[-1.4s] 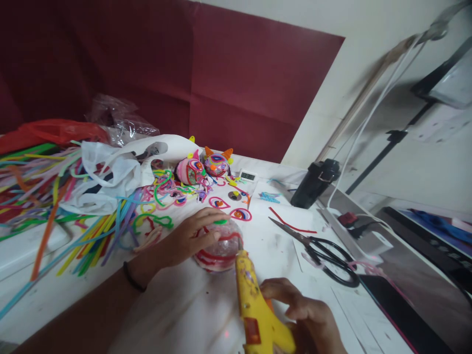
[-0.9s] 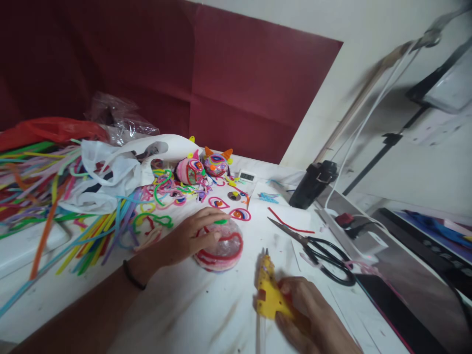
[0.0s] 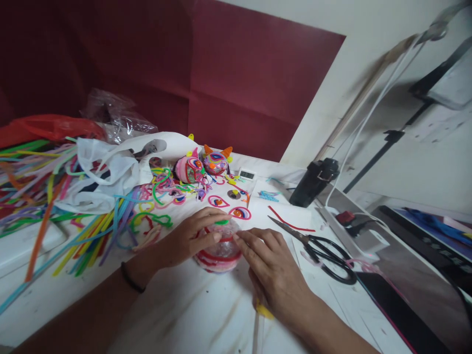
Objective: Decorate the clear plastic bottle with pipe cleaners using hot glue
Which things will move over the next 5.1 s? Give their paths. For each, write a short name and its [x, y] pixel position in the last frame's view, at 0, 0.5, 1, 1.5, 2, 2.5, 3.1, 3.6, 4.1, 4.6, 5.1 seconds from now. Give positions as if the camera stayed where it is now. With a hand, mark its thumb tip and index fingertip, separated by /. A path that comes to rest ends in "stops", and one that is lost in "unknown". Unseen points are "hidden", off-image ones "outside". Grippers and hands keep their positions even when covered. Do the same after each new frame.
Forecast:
clear plastic bottle with green cap and pipe cleaner trim: [219, 247] [220, 246] [220, 244] [222, 240] [227, 241] [230, 243] [228, 248] stops
left hand: [220, 235]/[232, 221] [215, 230]/[229, 220] [215, 227]/[228, 219] [212, 224]/[223, 213] [218, 228]/[223, 214] [222, 230]/[227, 217] [219, 235]/[224, 219] [221, 230]/[224, 219] [231, 236]/[224, 221] [227, 236]/[223, 222] [225, 237]/[223, 224]
right hand: [250, 259]/[232, 240] [253, 261]/[234, 238] [253, 260]/[235, 237] [260, 254]/[238, 232] [269, 251]/[243, 231] [271, 257]/[246, 232] [268, 260]/[245, 235] [264, 259]/[246, 231] [265, 261]/[236, 239] [259, 253]/[248, 223] [235, 241]/[235, 212]

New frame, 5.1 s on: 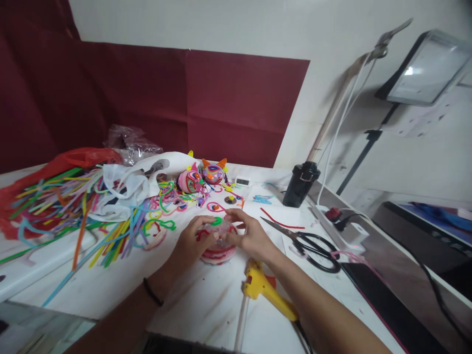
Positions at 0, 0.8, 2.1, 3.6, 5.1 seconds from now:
clear plastic bottle with green cap and pipe cleaner trim: [218, 242] [220, 239] [230, 221] [227, 224] [227, 227]
left hand: [215, 233]/[214, 223] [218, 240]/[216, 220] [228, 242]/[225, 201] [221, 213]/[221, 205] [230, 231]/[223, 209]
right hand: [223, 236]/[223, 213] [225, 233]/[225, 214] [242, 211]/[240, 202] [243, 211]/[241, 207] [238, 224]/[238, 213]

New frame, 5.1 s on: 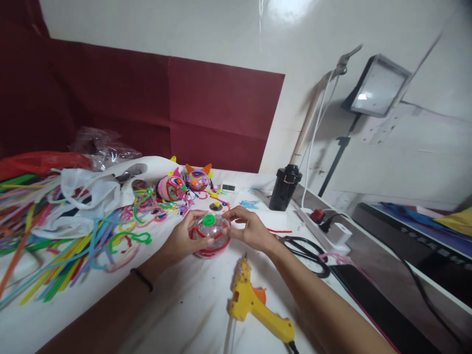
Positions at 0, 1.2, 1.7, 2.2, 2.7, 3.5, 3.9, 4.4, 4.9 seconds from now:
yellow hot glue gun: [251, 300] [248, 296] [244, 295] [240, 294] [218, 287] [212, 280] [214, 278] [219, 274] [215, 277]
left hand: [214, 240]/[207, 216] [208, 228]/[206, 206] [209, 224]/[208, 206] [209, 225]/[211, 208] stops
right hand: [223, 231]/[222, 219] [255, 324]/[246, 287] [256, 312]/[242, 285] [250, 318]/[242, 295] [226, 308]/[222, 288] [222, 299]/[216, 281] [226, 296]/[222, 284] [230, 291]/[228, 284] [227, 293]/[229, 295]

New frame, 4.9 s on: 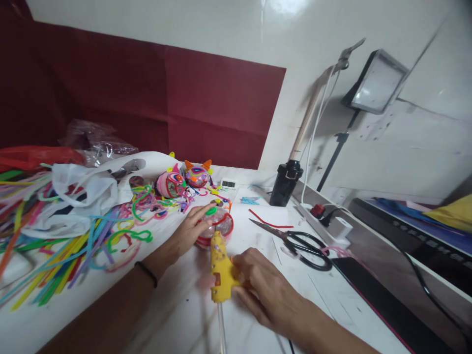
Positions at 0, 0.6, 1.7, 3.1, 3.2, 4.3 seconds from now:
yellow hot glue gun: [223, 273] [230, 266] [222, 276] [247, 312] stops
right hand: [236, 290]/[238, 291] [245, 282]/[246, 282] [236, 292]/[237, 289] [236, 238]/[234, 229] [226, 231]/[226, 224] [222, 224]/[225, 225]

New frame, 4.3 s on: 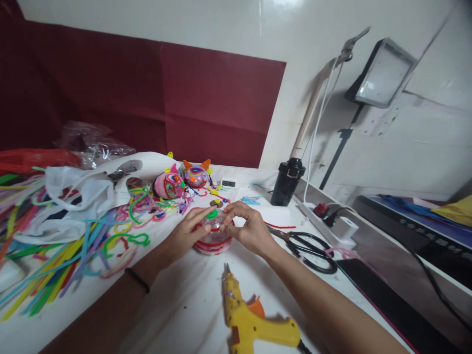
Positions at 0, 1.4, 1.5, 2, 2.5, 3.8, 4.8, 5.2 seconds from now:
left hand: [210, 225]/[215, 208] [208, 221]/[207, 206] [207, 220]/[206, 206] [208, 220]/[207, 206] [209, 222]/[211, 207] [215, 228]/[212, 206] [217, 243]/[204, 203] [218, 247]/[205, 204]
right hand: [221, 227]/[224, 228] [223, 223]/[227, 214] [224, 223]/[227, 214] [227, 223]/[227, 212] [227, 225]/[228, 213] [229, 227]/[228, 213] [230, 224]/[224, 210] [231, 226]/[224, 205]

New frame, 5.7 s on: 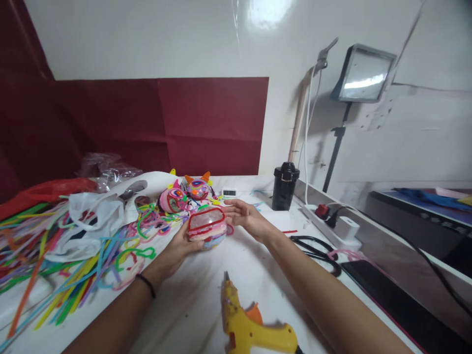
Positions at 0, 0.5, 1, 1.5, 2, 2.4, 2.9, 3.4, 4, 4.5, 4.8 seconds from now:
clear plastic bottle with green cap and pipe cleaner trim: [207, 227] [199, 221] [204, 223] [206, 231] stops
left hand: [205, 241]/[204, 216] [194, 232]/[197, 215] [208, 245]/[190, 211] [209, 256]/[192, 212] [193, 225]/[192, 214] [195, 225]/[195, 214] [198, 227]/[199, 216] [199, 227]/[198, 213] [196, 224]/[198, 213] [199, 228]/[199, 215] [202, 228]/[201, 216]
right hand: [227, 224]/[224, 205] [216, 230]/[217, 212] [228, 239]/[217, 219] [223, 238]/[219, 225] [225, 242]/[216, 224] [221, 230]/[220, 224] [218, 232]/[219, 224] [221, 235]/[217, 220] [214, 255]/[208, 216] stops

